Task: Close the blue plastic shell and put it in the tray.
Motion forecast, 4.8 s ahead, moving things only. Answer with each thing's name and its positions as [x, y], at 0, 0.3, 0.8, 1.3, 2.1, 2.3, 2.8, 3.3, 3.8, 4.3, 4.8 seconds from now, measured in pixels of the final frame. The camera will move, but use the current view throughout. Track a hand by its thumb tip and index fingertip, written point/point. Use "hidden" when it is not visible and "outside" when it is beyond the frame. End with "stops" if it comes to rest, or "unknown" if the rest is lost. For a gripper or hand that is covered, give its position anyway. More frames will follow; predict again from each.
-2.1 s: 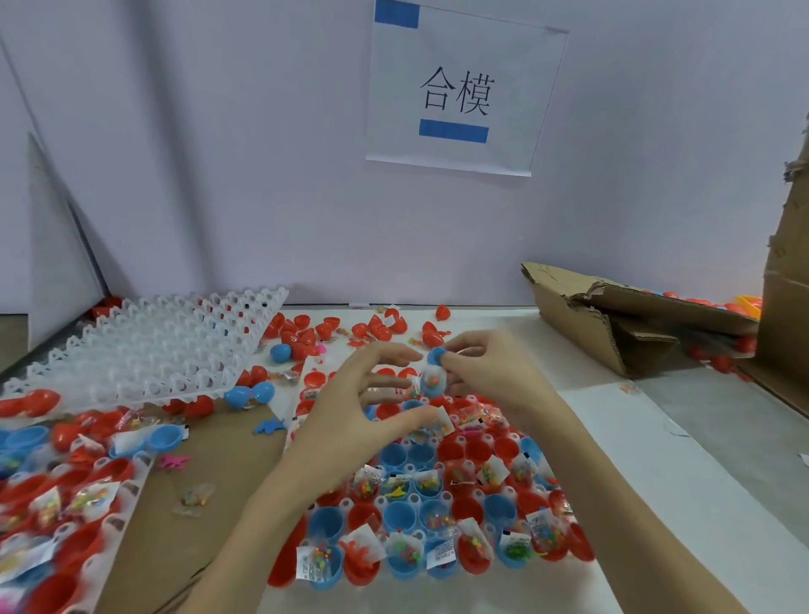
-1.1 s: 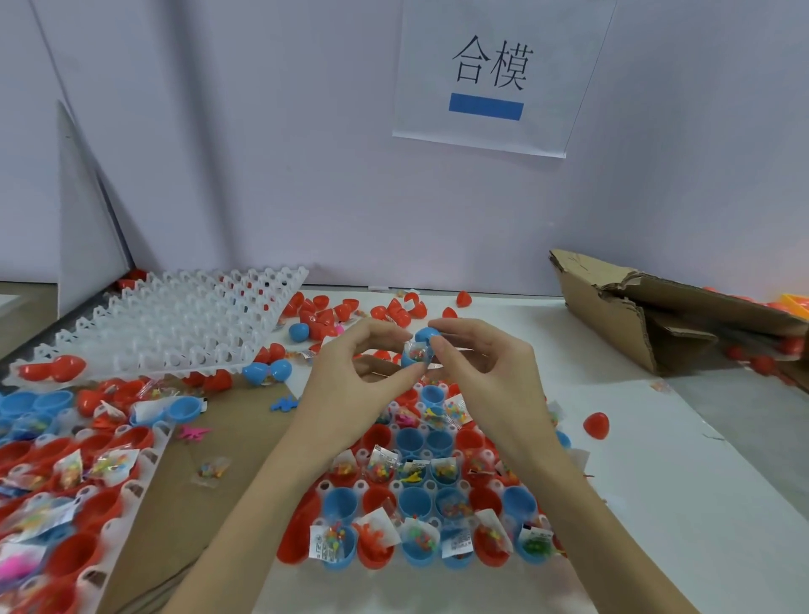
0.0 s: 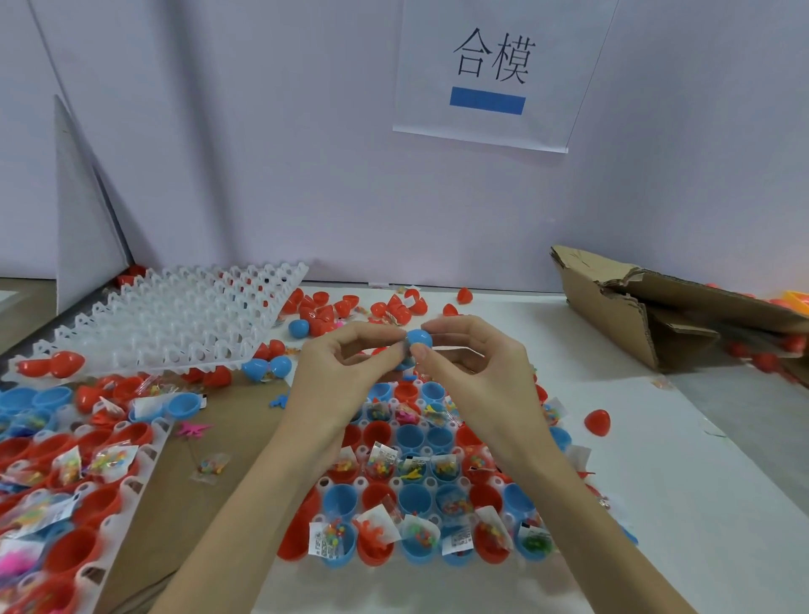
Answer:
blue plastic egg shell: [416, 343] [422, 336] [417, 330] [412, 330] [433, 351] [437, 350] [431, 338] [430, 336] [429, 343] stops
left hand: [403, 345]/[404, 332] [404, 336]/[409, 324] [424, 345]/[417, 306] [419, 347]/[411, 306] [415, 371]/[419, 328] [417, 372]/[422, 327] [411, 358]/[410, 321] [426, 362]/[424, 318] [422, 359]/[426, 315] stops
right hand: [416, 345]/[424, 326] [421, 340]/[430, 318] [436, 331]/[433, 307] [433, 333]/[428, 311] [410, 359]/[407, 340] [421, 362]/[412, 352] [401, 349]/[411, 320] [409, 341]/[413, 324] [431, 336]/[419, 332] [441, 333]/[415, 324] [439, 334]/[418, 317]

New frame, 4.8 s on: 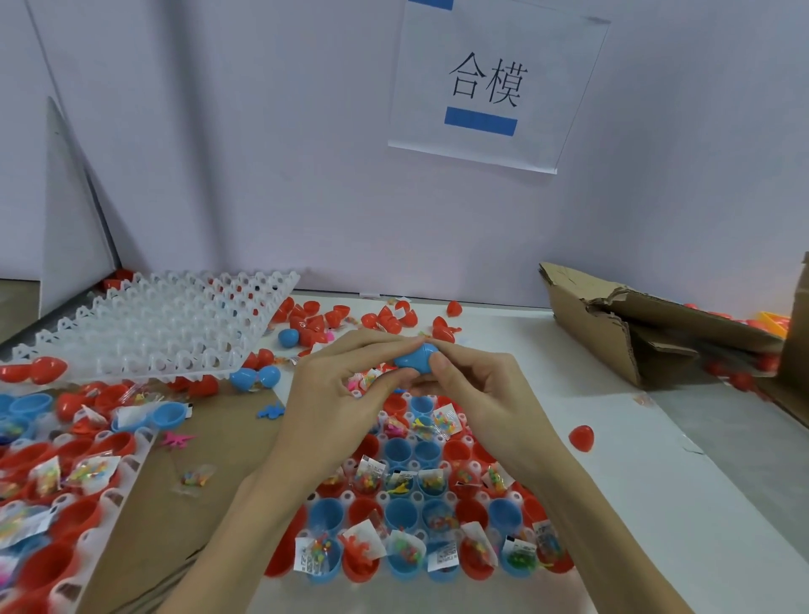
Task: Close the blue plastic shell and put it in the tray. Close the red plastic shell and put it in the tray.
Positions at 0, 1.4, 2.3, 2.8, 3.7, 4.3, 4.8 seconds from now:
blue plastic egg shell: [417, 358] [415, 352] [591, 269] hidden hidden hidden hidden
left hand: [407, 373]/[416, 334] [433, 360]/[428, 331] [344, 319]/[376, 330] [363, 337]/[374, 353] [361, 338]/[372, 357] [370, 344]/[376, 364] [371, 345]/[378, 366]
right hand: [430, 350]/[409, 332] [431, 355]/[394, 330] [588, 272]/[553, 267] [446, 334]/[431, 320] [545, 324]/[528, 319] [516, 368]/[497, 362] [530, 352]/[518, 346]

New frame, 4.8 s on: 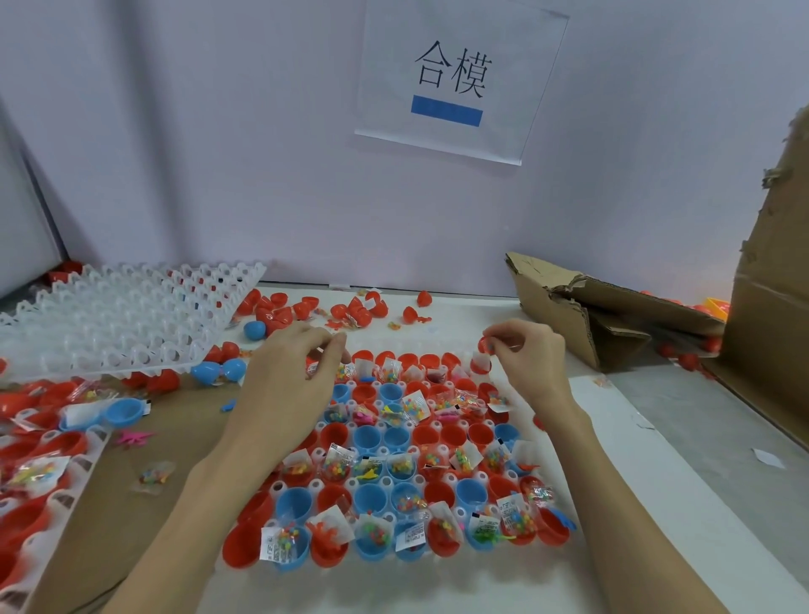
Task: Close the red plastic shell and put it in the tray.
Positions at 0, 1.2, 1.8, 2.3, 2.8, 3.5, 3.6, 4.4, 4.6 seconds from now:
red plastic egg shell: [483, 356] [397, 351] [396, 368] [395, 355] [403, 358] [386, 345] [378, 348] [385, 345] [386, 344]
left hand: [338, 333]/[346, 354] [399, 369]/[393, 359] [412, 386]/[404, 372] [399, 374]/[393, 363] [400, 379]/[401, 346] [377, 349]/[381, 336] [375, 348]/[374, 336] [382, 353]/[385, 341] [380, 351]/[383, 341]
right hand: [496, 338]/[485, 333] [396, 346]/[391, 331] [400, 341]/[392, 346] [403, 356]/[394, 327] [398, 364]/[396, 346] [391, 347]/[385, 326] [384, 350]/[380, 329] [402, 340]/[392, 329] [402, 339]/[390, 332]

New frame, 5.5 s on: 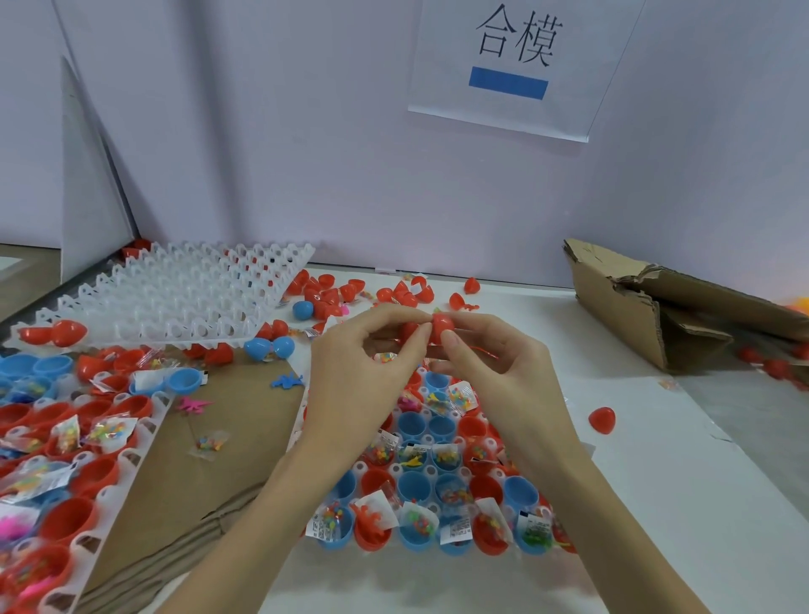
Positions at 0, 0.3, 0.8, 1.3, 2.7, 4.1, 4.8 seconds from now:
red plastic egg shell: [432, 329] [440, 327] [436, 324] [436, 325] [452, 340] [432, 330] [465, 311]
left hand: [423, 328]/[427, 309] [436, 335]/[439, 312] [437, 340]/[434, 304] [443, 340]/[433, 303] [429, 357]/[438, 328] [437, 344]/[446, 303] [423, 318]/[432, 285]
right hand: [444, 331]/[438, 314] [453, 329]/[448, 312] [452, 331]/[447, 302] [449, 327]/[450, 295] [430, 347]/[427, 338] [452, 325]/[430, 322] [474, 313]/[453, 305]

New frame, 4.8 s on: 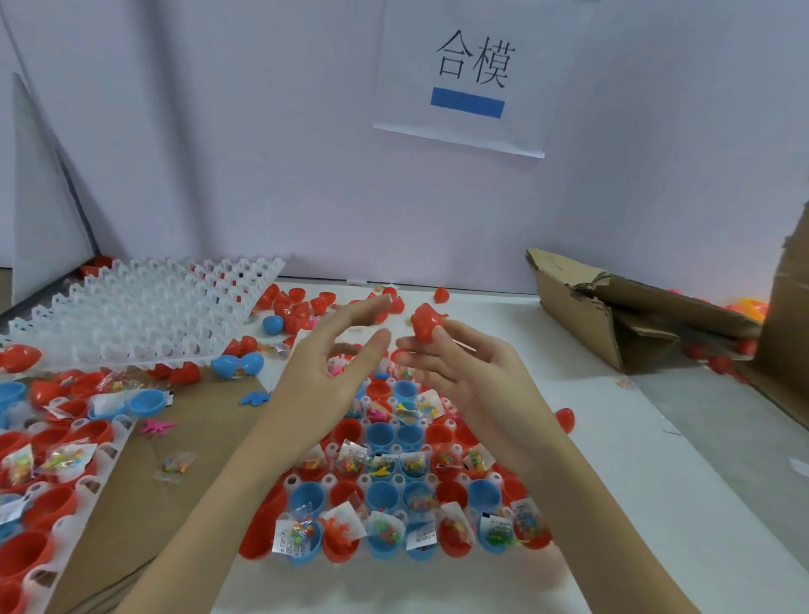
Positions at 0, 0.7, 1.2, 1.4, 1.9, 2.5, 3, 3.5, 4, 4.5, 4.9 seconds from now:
red plastic egg shell: hidden [470, 364] [471, 363] [472, 361] [429, 359] [405, 355] [396, 348] [393, 345] [390, 347] [385, 349] [390, 344]
left hand: [385, 331]/[395, 299] [322, 310]/[348, 332] [298, 305]/[330, 328] [304, 306]/[333, 329] [415, 398]/[408, 343] [400, 363]/[401, 346] [382, 351]/[392, 333] [383, 349]/[389, 342] [386, 345]/[381, 334] [369, 341]/[376, 333] [373, 341]/[381, 324]
right hand: [435, 324]/[417, 317] [520, 320]/[503, 315] [469, 349]/[466, 349] [474, 343]/[472, 343] [445, 341]/[438, 336] [427, 342]/[413, 336] [408, 339]/[401, 322] [402, 337]/[399, 323] [399, 340]/[397, 325] stops

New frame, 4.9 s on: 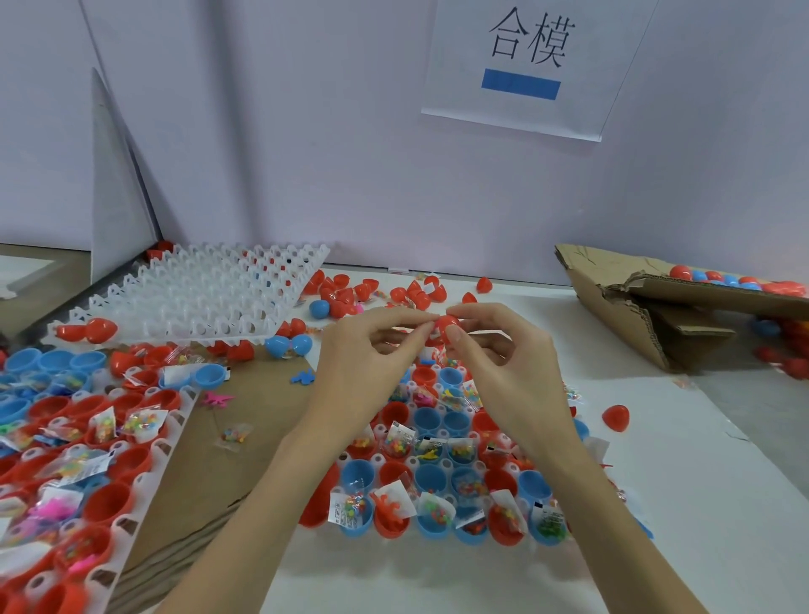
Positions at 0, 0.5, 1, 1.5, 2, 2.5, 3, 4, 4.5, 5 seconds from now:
red plastic egg shell: [441, 329] [439, 327] [439, 323] [449, 331] [450, 330] [456, 339] [434, 312] [432, 328] hidden hidden
left hand: [423, 326]/[431, 309] [441, 331]/[441, 314] [448, 331]/[440, 294] [441, 346]/[450, 306] [435, 346]/[447, 304] [440, 349]/[453, 314] [438, 328]/[428, 280] [448, 350]/[444, 299] [421, 322]/[424, 309] [392, 314]/[394, 315]
right hand: [446, 328]/[449, 307] [454, 321]/[451, 305] [461, 314]/[456, 298] [426, 340]/[426, 321] [426, 337]/[424, 315] [440, 346]/[431, 330] [457, 322]/[440, 309] [446, 326]/[420, 331] [609, 236]/[564, 234] [525, 338]/[493, 337]

